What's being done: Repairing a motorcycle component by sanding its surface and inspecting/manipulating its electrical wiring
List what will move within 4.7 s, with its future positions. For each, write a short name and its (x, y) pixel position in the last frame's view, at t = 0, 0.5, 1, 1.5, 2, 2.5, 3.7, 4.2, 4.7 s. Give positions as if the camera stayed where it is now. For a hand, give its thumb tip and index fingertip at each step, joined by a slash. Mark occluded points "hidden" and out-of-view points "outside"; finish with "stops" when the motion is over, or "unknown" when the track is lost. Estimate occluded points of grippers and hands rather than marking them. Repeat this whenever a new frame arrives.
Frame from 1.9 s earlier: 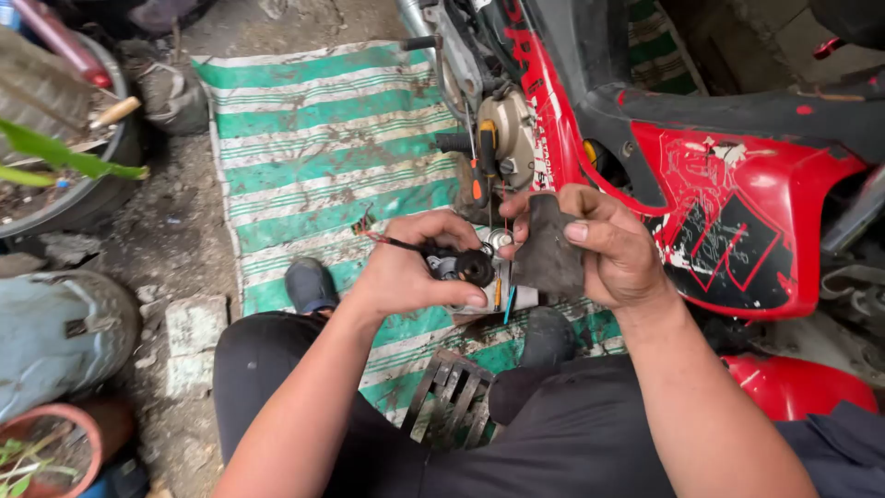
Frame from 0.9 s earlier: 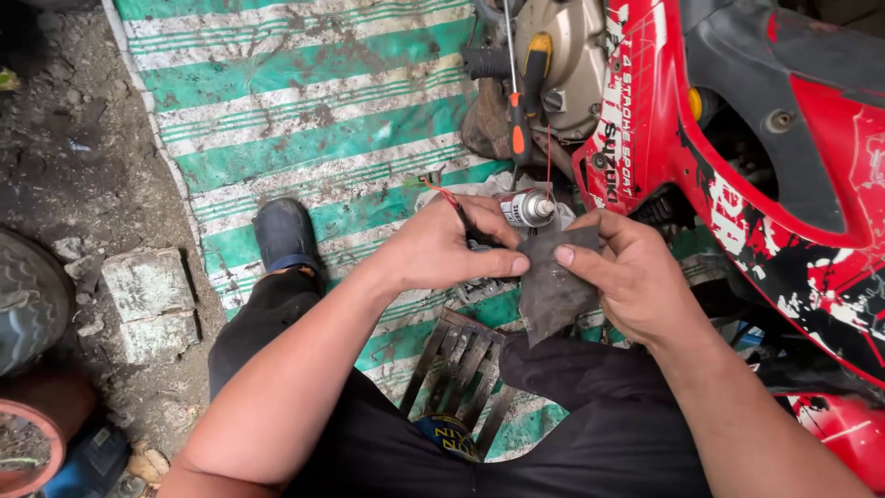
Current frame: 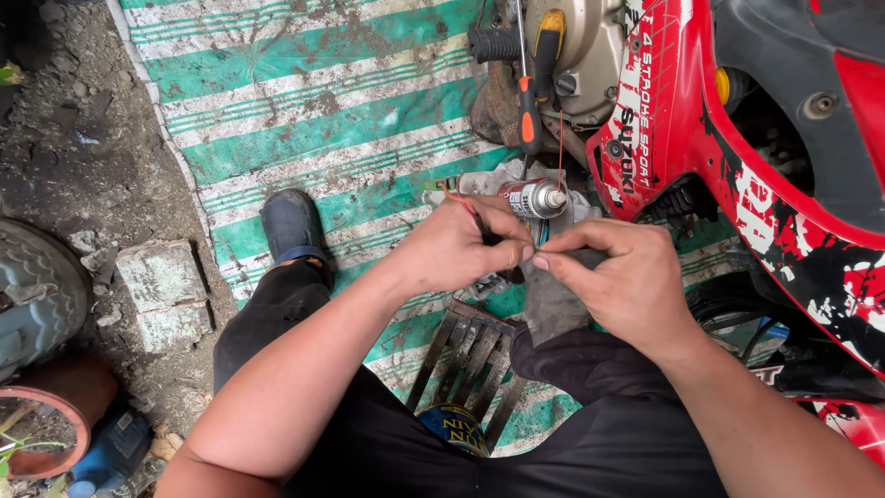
ignition switch with wires: (492, 243) (485, 224) (448, 195) (490, 234) (505, 256) (498, 272) (510, 249) (507, 249) (515, 255)
dark gray sandpaper sheet: (556, 293) (634, 266) (531, 384) (482, 368) stops
small sandpaper strip: hidden (526, 217) (486, 172) (528, 234) (538, 252) (543, 268) (579, 244) (578, 237) (538, 244)
left hand: (521, 259)/(529, 262) (497, 200)/(501, 203) (455, 160)/(461, 160) (505, 217)/(508, 215) (522, 259)/(524, 248) (499, 316)/(507, 254) (513, 279)/(525, 235) (506, 275)/(522, 233) (519, 289)/(534, 239)
right hand: (549, 267)/(547, 254) (617, 265)/(639, 265) (514, 356)/(519, 351) (569, 289)/(568, 291) (546, 265)/(549, 243) (551, 277)/(556, 259) (586, 252)/(584, 242) (589, 254)/(586, 236) (557, 267)/(543, 247)

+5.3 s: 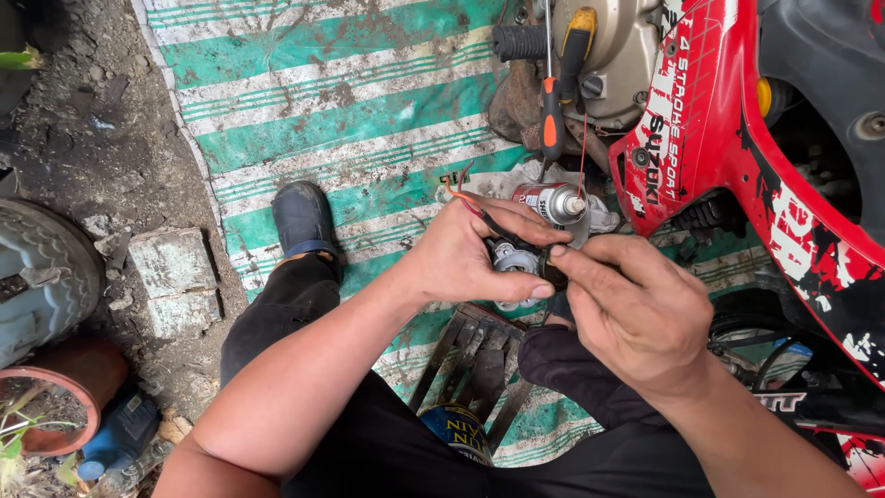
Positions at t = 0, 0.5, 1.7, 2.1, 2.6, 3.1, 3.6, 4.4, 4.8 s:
right hand: (576, 274)/(561, 252) (572, 272)/(560, 252) (565, 286)/(556, 264) (569, 281)/(557, 257) (579, 268)/(567, 252) (574, 272)/(558, 249) (574, 292)/(555, 275) (571, 280)/(562, 261) (576, 279)/(565, 260)

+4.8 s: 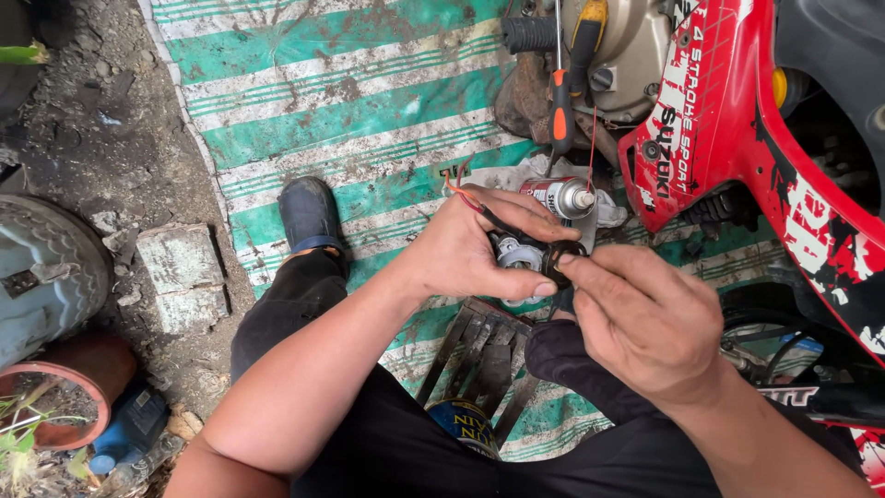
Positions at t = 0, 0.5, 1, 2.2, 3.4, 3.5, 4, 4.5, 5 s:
small sandpaper strip: (564, 257) (599, 252) (573, 257) hidden (565, 255) (565, 255) (564, 258) (563, 260) hidden
right hand: (585, 275)/(574, 256) (617, 264)/(604, 245) (593, 274)/(582, 254) (591, 268)/(580, 249) (585, 274)/(576, 252) (585, 271)/(575, 249) (590, 265)/(582, 246) (579, 276)/(569, 257) (587, 268)/(577, 248)

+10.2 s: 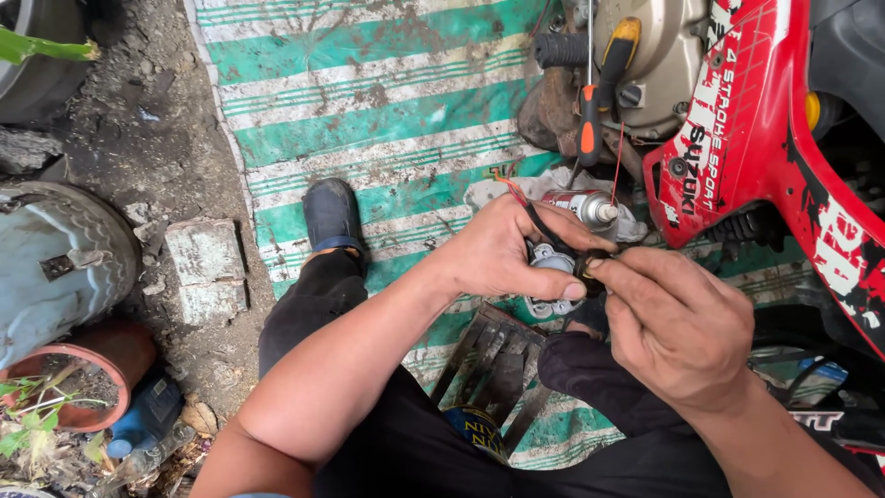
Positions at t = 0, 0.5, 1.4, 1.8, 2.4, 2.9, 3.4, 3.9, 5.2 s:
right hand: (616, 282)/(602, 266) (619, 291)/(604, 272) (617, 282)/(604, 262) (617, 281)/(605, 264) (629, 274)/(619, 256) (615, 280)/(604, 258) (610, 283)/(596, 260) (631, 264)/(611, 256) (619, 280)/(609, 261)

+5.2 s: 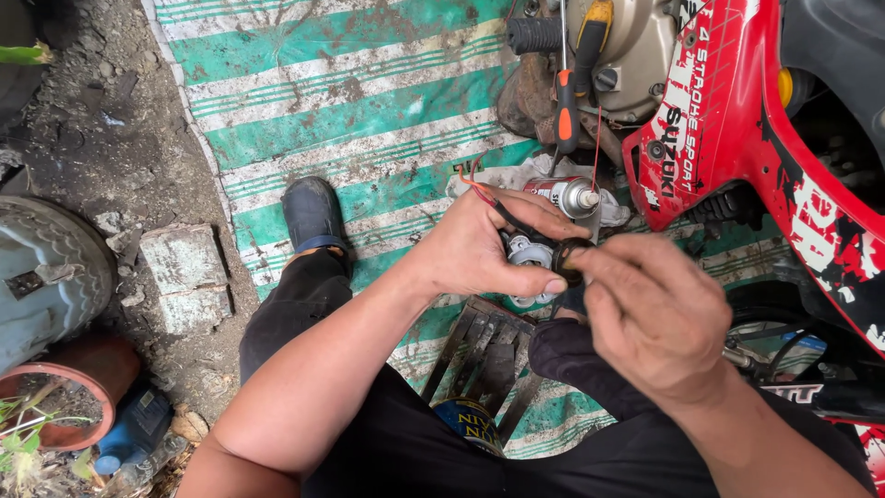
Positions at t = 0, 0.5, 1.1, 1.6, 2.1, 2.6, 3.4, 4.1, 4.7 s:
small sandpaper strip: hidden (574, 254) (583, 246) (669, 287) (576, 257) (577, 246) (580, 247) (582, 247) (578, 253)
right hand: (598, 272)/(586, 253) (590, 272)/(578, 250) (598, 272)/(586, 249) (631, 280)/(640, 257) (600, 277)/(589, 252) (599, 262)/(591, 242) (593, 277)/(581, 247) (601, 274)/(589, 250) (603, 275)/(589, 252)

